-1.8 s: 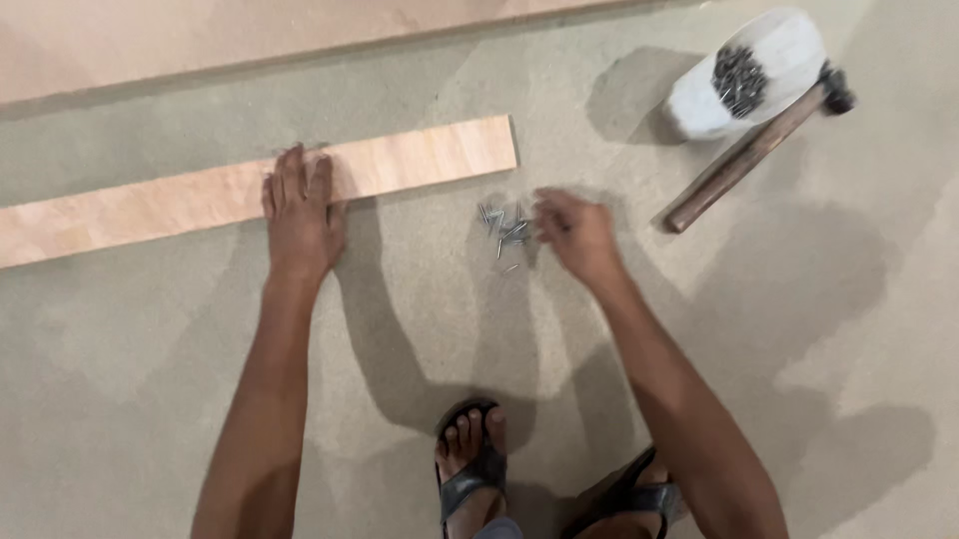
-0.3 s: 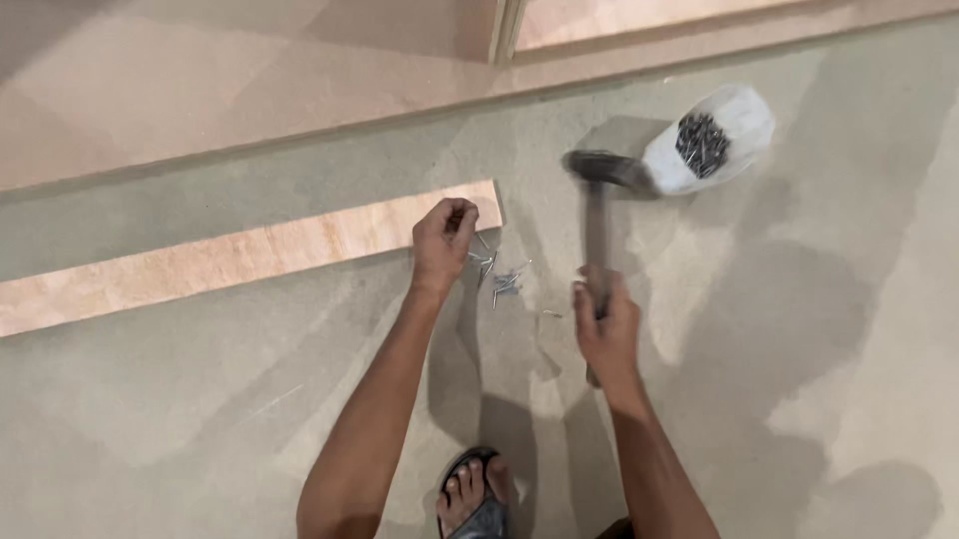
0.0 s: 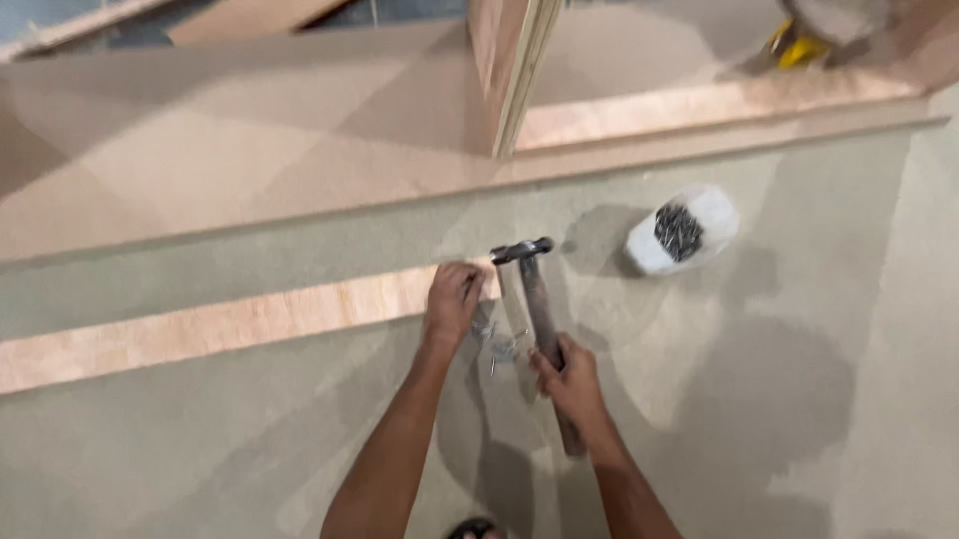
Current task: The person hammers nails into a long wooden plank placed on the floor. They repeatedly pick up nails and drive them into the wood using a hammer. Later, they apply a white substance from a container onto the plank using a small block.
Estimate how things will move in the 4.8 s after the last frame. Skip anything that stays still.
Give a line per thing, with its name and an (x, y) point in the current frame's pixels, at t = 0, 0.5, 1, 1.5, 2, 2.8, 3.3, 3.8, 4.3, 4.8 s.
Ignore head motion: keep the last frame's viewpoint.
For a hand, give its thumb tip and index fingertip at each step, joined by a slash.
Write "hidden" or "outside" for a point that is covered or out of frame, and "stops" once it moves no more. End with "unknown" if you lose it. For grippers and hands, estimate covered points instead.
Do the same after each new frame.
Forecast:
long wooden plank: (240, 323) (240, 323) (240, 323) (240, 323) (240, 323) (240, 323) (315, 298) (356, 293) stops
ball-peen hammer: (545, 337) (539, 326) (536, 314) (545, 317) (630, 324) (529, 319) (587, 325) (580, 327) (501, 323) (481, 343)
small steel nail: (479, 275) (481, 279) (479, 276) (479, 274) (485, 273) (485, 273) (531, 251) (562, 246) (593, 242) (593, 242)
small steel nail: hidden hidden hidden hidden hidden hidden hidden hidden (404, 307) (386, 287)
left hand: (479, 280)/(477, 277) (477, 282)/(476, 274) (477, 283)/(473, 275) (478, 280)/(473, 273) (452, 303)/(448, 288) (426, 319)/(437, 292) (440, 300)/(426, 258) (508, 322)/(508, 310) (400, 311)/(399, 306) (379, 287)/(378, 286)
right hand: (536, 351)/(543, 349) (537, 351)/(552, 338) (542, 352)/(553, 338) (543, 357)/(556, 335) (582, 361)/(592, 343) (529, 336)/(542, 332) (574, 342)/(579, 347) (567, 342)/(570, 352) (491, 339)/(495, 347) (476, 355)/(480, 360)

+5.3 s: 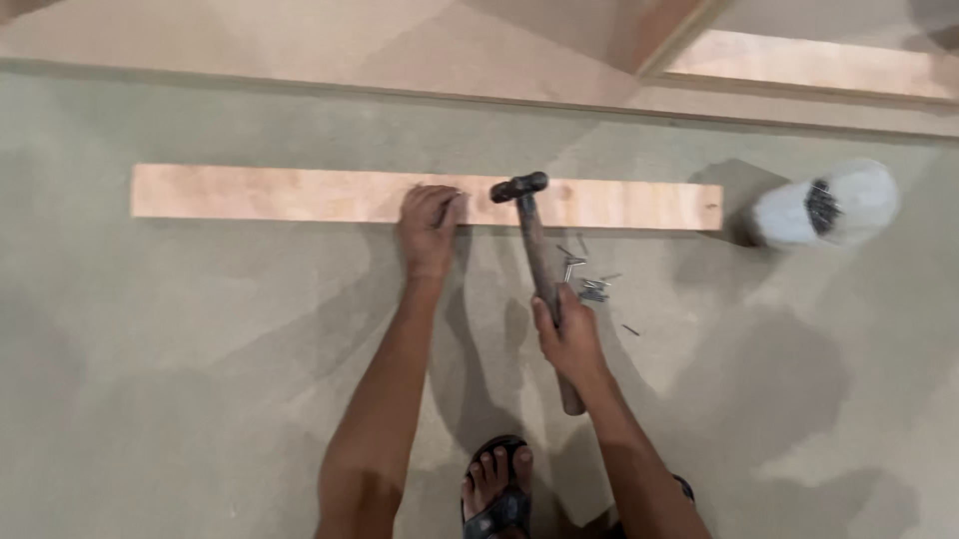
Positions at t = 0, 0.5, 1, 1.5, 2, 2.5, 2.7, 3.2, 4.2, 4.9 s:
long wooden plank: (435, 199) (435, 199) (435, 199) (435, 199) (435, 199) (435, 199) (458, 203) (525, 187) (613, 174) (607, 191)
ball-peen hammer: (544, 284) (543, 281) (526, 248) (563, 237) (613, 196) (526, 252) (555, 282) (620, 316) (658, 313) (659, 294)
small steel nail: (712, 207) (712, 207) (712, 207) (712, 207) (712, 207) (712, 207) (730, 195) (797, 188) (882, 152) (874, 163)
small steel nail: (460, 196) (459, 195) (458, 189) (460, 194) (461, 197) (472, 200) (476, 201) (541, 185) (629, 170) hidden
left hand: (456, 202)/(454, 192) (457, 203)/(456, 195) (455, 201)/(452, 194) (458, 204)/(454, 200) (455, 209)/(453, 199) (415, 230)/(425, 199) (437, 223)/(428, 191) (477, 219)/(463, 158) (565, 207)/(554, 150) (556, 247)/(556, 239)
right hand: (536, 299)/(543, 302) (540, 297)/(543, 295) (525, 280)/(537, 273) (541, 287)/(550, 278) (581, 274)/(592, 264) (528, 275)/(539, 265) (552, 302)/(563, 301) (606, 334)/(603, 343) (643, 328)/(637, 337) (641, 306)/(638, 317)

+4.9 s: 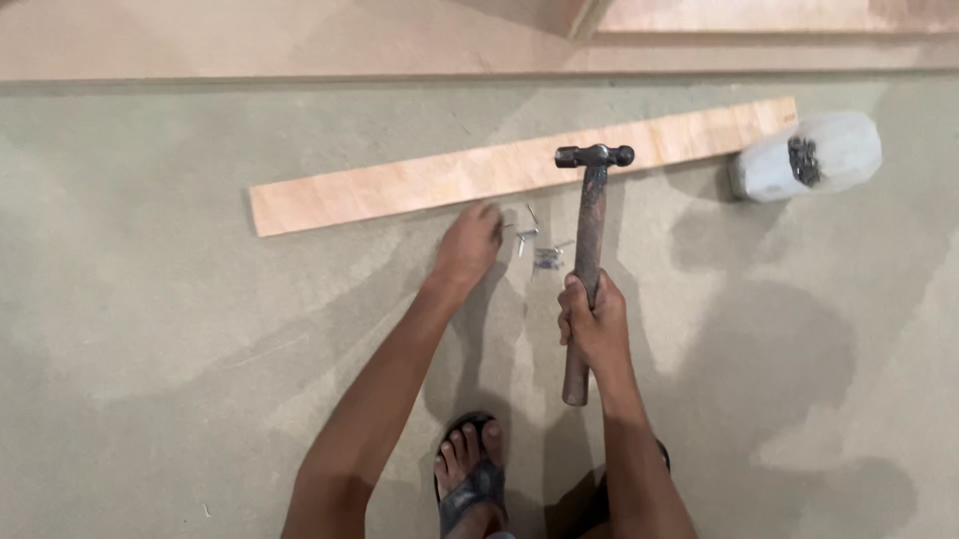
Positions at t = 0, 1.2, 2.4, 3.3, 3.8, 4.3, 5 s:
ball-peen hammer: (587, 265) (423, 261) (371, 234) (389, 230) (596, 238) (576, 249) (535, 262)
small steel nail: (505, 225) (258, 207) (268, 208) (275, 208) stops
small steel nail: hidden hidden hidden hidden hidden (457, 199) (450, 168)
left hand: (496, 230)/(496, 221) (295, 210)/(292, 204) (305, 217)/(298, 209) (341, 229)/(277, 219) (532, 261)/(530, 241) (456, 215)/(458, 202) (448, 182)/(448, 174)
right hand: (570, 278)/(570, 290) (414, 278)/(421, 288) (370, 275)/(379, 256) (402, 264)/(412, 259) (575, 258)/(578, 265) (559, 261)/(559, 274) (523, 278)/(530, 283)

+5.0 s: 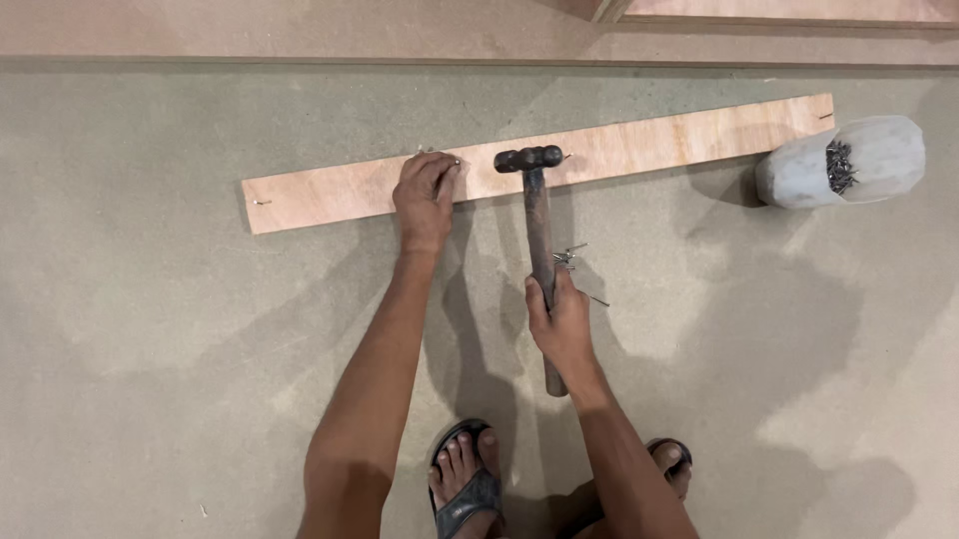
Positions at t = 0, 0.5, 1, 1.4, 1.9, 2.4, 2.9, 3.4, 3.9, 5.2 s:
ball-peen hammer: (542, 262) (517, 225) (772, 303) (562, 217) (636, 232) (578, 238) (513, 247) (489, 250) (457, 235) (475, 210)
small steel nail: hidden hidden hidden hidden (536, 203) (486, 214) (380, 172) (379, 174) (379, 181) (379, 163)
left hand: (451, 170)/(450, 161) (454, 180)/(449, 171) (431, 178)/(429, 149) (439, 178)/(435, 150) (527, 231)/(531, 222) (476, 219)/(482, 209) (382, 181)/(380, 176) (378, 182)/(373, 180) (378, 188)/(371, 185) (387, 180)/(369, 167)
right hand: (530, 279)/(536, 284) (521, 267)/(537, 258) (606, 313)/(612, 294) (552, 244)/(560, 242) (612, 254)/(612, 265) (557, 254)/(558, 263) (496, 264)/(504, 276) (479, 272)/(491, 281) (461, 269)/(475, 262) (466, 240)/(481, 240)

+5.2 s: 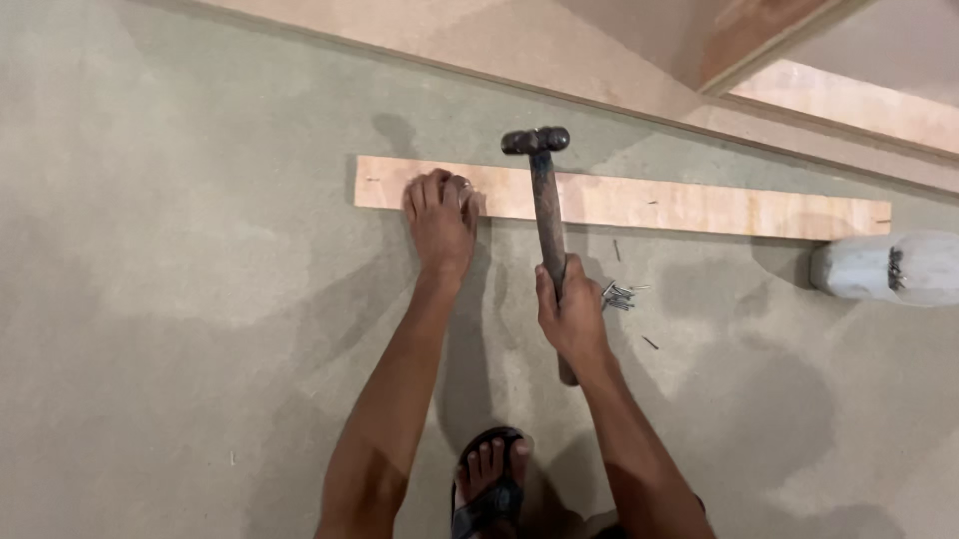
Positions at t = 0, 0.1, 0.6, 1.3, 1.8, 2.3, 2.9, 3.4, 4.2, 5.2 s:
long wooden plank: (626, 202) (624, 204) (385, 221) (343, 219) stops
ball-peen hammer: (551, 247) (556, 260) (623, 284) (645, 301) (621, 306) (619, 308) (559, 271) (790, 355) (716, 282) (584, 290)
small steel nail: (883, 222) (851, 220) (680, 212) (606, 213) stops
small steel nail: (652, 202) (648, 203) (421, 219) (351, 215) stops
small steel nail: (372, 180) (372, 186) hidden hidden hidden hidden hidden hidden hidden (46, 205)
small steel nail: hidden hidden (315, 219) (245, 215) stops
small steel nail: (466, 186) (431, 190) (214, 220) (180, 215) (152, 212) stops
small steel nail: hidden hidden hidden hidden hidden hidden hidden hidden (603, 279) (455, 218)
left hand: (469, 203)/(456, 188) (465, 197)/(454, 188) (325, 225)/(284, 202) (572, 285)/(569, 279) (511, 229)/(512, 222) (500, 218)/(501, 210) (504, 226)/(504, 216) (471, 232)/(475, 188) (591, 282)/(607, 272) (454, 223)/(453, 215)
right hand: (538, 273)/(550, 276) (542, 280)/(552, 288) (602, 302)/(601, 316) (626, 311)/(623, 323) (600, 315)/(601, 324) (600, 320)/(600, 328) (557, 306)/(573, 306) (611, 324)/(625, 306) (689, 295)/(684, 307) (569, 302)/(570, 314)

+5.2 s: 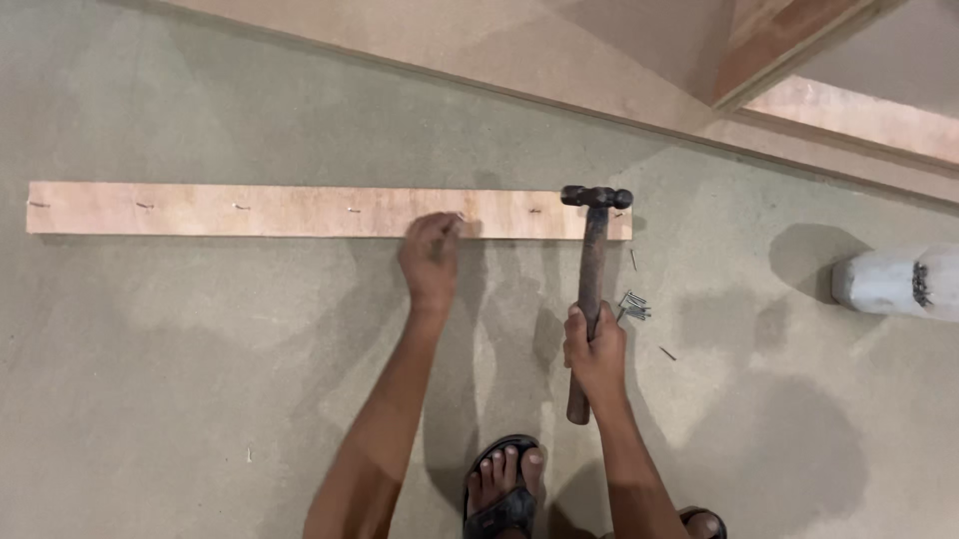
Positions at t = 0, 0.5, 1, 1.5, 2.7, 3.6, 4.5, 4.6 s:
long wooden plank: (336, 211) (336, 211) (336, 211) (336, 211) (336, 211) (302, 116) (417, 109) (417, 109)
ball-peen hammer: (589, 296) (576, 294) (543, 289) (501, 255) (508, 343) (469, 359) stops
small steel nail: (458, 219) (450, 209) (449, 205) (451, 212) (461, 193) hidden hidden hidden
left hand: (458, 225)/(457, 216) (448, 216)/(447, 208) (448, 214)/(447, 206) (451, 219)/(446, 211) (367, 257)/(336, 222) (370, 274)/(339, 245) (448, 191)/(456, 157) (563, 236)/(581, 212)
right hand: (573, 308)/(573, 320) (567, 310)/(567, 318) (539, 307)/(545, 313) (515, 304)/(527, 293) (516, 358)/(533, 333) (432, 196)/(455, 133) (811, 279)/(857, 252) (785, 285)/(828, 264)

